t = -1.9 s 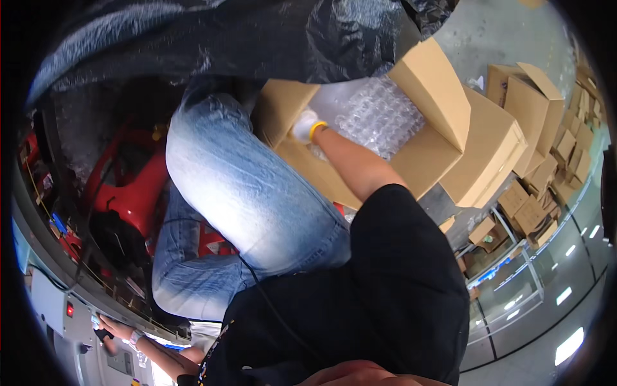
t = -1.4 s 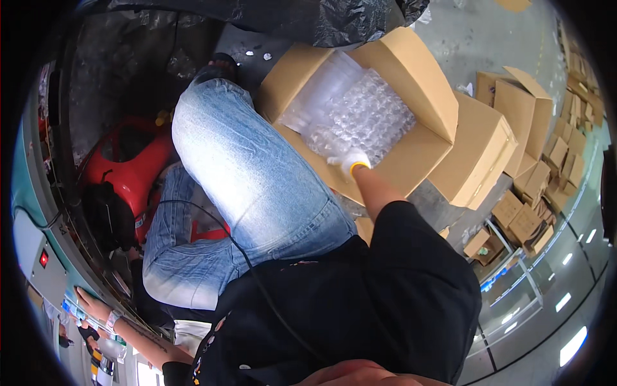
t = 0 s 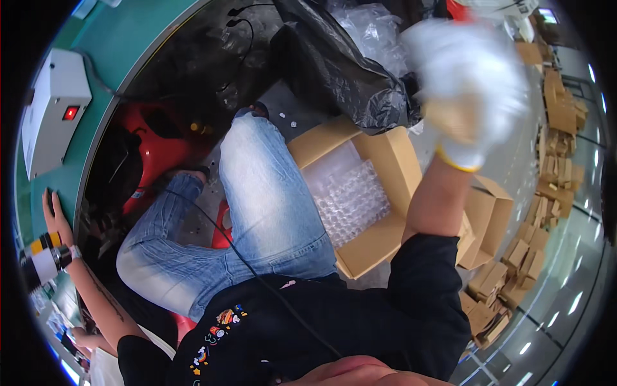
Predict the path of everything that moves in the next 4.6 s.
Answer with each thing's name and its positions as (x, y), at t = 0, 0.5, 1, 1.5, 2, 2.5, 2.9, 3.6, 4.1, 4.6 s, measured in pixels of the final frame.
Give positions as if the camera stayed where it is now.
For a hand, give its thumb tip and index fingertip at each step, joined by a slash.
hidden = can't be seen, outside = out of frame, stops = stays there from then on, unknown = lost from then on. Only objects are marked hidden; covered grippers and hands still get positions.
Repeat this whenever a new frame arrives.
left hand: (52, 195)/(46, 188) (67, 183)/(57, 179) (67, 176)/(56, 173) (66, 178)/(56, 175) (69, 195)/(59, 189) (183, 239)/(189, 217) (149, 248)/(139, 219) (190, 273)/(194, 257) (204, 228)/(209, 212) (185, 203)/(185, 193)
right hand: (443, 96)/(444, 77) (394, 41)/(400, 37) (501, 54)/(496, 25) (271, 148)/(279, 121) (252, 123)/(260, 119) (173, 260)/(175, 235) (179, 270)/(180, 250) (176, 281)/(143, 264) (173, 278)/(137, 258) (164, 212)/(147, 171)

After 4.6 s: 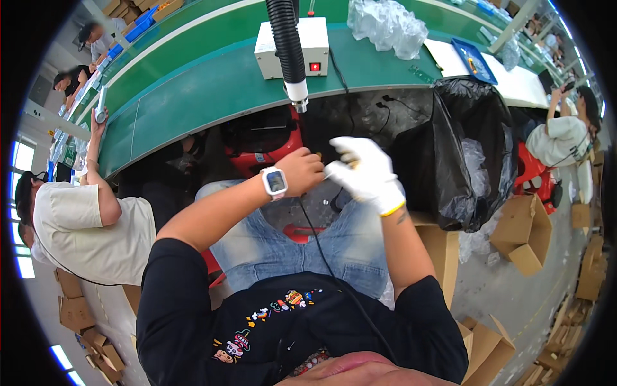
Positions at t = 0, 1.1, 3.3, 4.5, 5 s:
left hand: (315, 186)/(322, 180) (231, 76)/(217, 63) unknown
right hand: (330, 169)/(339, 141) (386, 176)/(388, 180) unknown

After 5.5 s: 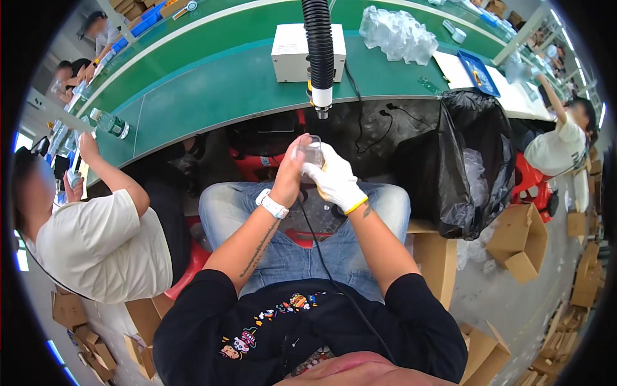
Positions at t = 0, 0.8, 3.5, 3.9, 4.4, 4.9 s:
light blue handheld fan: hidden hidden (150, 104) (150, 104) (148, 123) (228, 131)
clear plastic handle cover: (310, 153) (333, 216) (395, 164) (400, 165) (407, 164) (416, 180)
left hand: (294, 146)/(306, 135) (337, 223)/(338, 205) (223, 90)/(212, 79) (228, 88)/(216, 79) (170, 92)/(152, 87) (228, 135)/(227, 124)
right hand: (304, 168)/(311, 145) (418, 187)/(417, 186) (385, 169)/(396, 168) (390, 171)/(396, 172) (396, 170)/(401, 168) (408, 175)/(416, 167)

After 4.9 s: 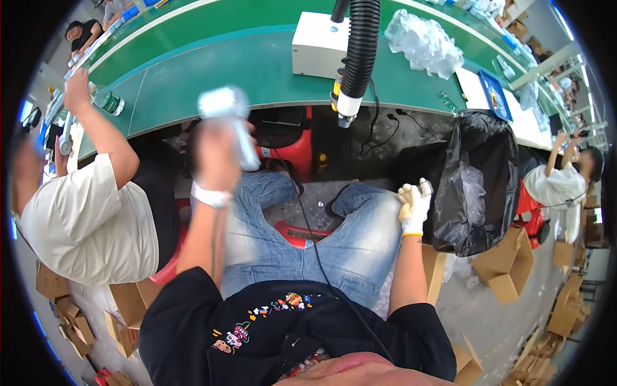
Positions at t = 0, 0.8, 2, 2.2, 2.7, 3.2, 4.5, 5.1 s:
light blue handheld fan: (229, 121) (303, 166) (334, 200) (328, 210) (327, 239) (325, 238) (230, 25) (274, 7)
clear plastic handle cover: (415, 191) (323, 200) (357, 204) (345, 208) (342, 239) (337, 239) (241, 19) hidden
left hand: (229, 125)/(229, 112) (315, 170)/(283, 146) (293, 192)/(309, 164) (314, 197)/(312, 165) (320, 256)/(331, 243) (328, 251)/(333, 232) (223, 33)/(210, 23) (229, 74)/(220, 62)
right hand: (408, 186)/(417, 178) (314, 210)/(329, 189) (371, 211)/(372, 181) (350, 232)/(367, 186) (333, 253)/(328, 232) (326, 245)/(329, 234) (381, 188)/(384, 185) (457, 94)/(460, 92)

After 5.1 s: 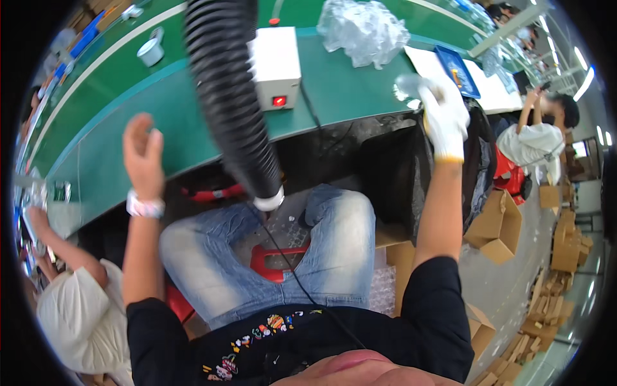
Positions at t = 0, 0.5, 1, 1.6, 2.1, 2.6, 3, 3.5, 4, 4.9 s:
clear plastic handle cover: (408, 89) (262, 193) (292, 215) (286, 249) (349, 188) (354, 174) (363, 172) (360, 175) (345, 186) (354, 179)
small translucent plastic sleeve: (408, 89) (265, 208) (441, 148) hidden hidden hidden hidden hidden hidden hidden
left hand: (155, 132)/(144, 117) (244, 199)/(249, 174) (296, 222)/(296, 199) (291, 249)/(274, 233) (158, 118)/(146, 112) (166, 117)/(154, 108) (163, 118)/(153, 112) (158, 117)/(146, 107) (153, 116)/(143, 107) unknown
right hand: (422, 91)/(424, 86) (259, 217)/(263, 189) (429, 166)/(432, 164) (293, 263)/(290, 237) (348, 199)/(354, 183) (350, 186)/(358, 174) (354, 184)/(365, 179) (353, 188)/(365, 177) (347, 201)/(351, 186) (352, 196)/(355, 186)

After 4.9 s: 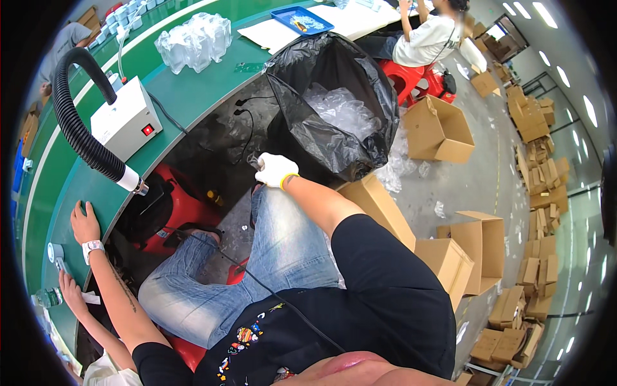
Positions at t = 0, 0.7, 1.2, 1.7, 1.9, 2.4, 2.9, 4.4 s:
light blue handheld fan: (57, 257) (57, 257) (54, 242) (170, 237) (175, 205) (192, 228) (190, 230) (245, 273)
clear plastic handle cover: (255, 161) (261, 158) (276, 146) (262, 148) (259, 153) (224, 242) (219, 236) (257, 259)
right hand: (261, 176)/(261, 166) (260, 172)/(263, 161) (270, 163)/(274, 149) (257, 163)/(262, 149) (251, 172)/(253, 156) (222, 261)/(210, 230) (235, 223)/(213, 236) (262, 263)/(256, 255)

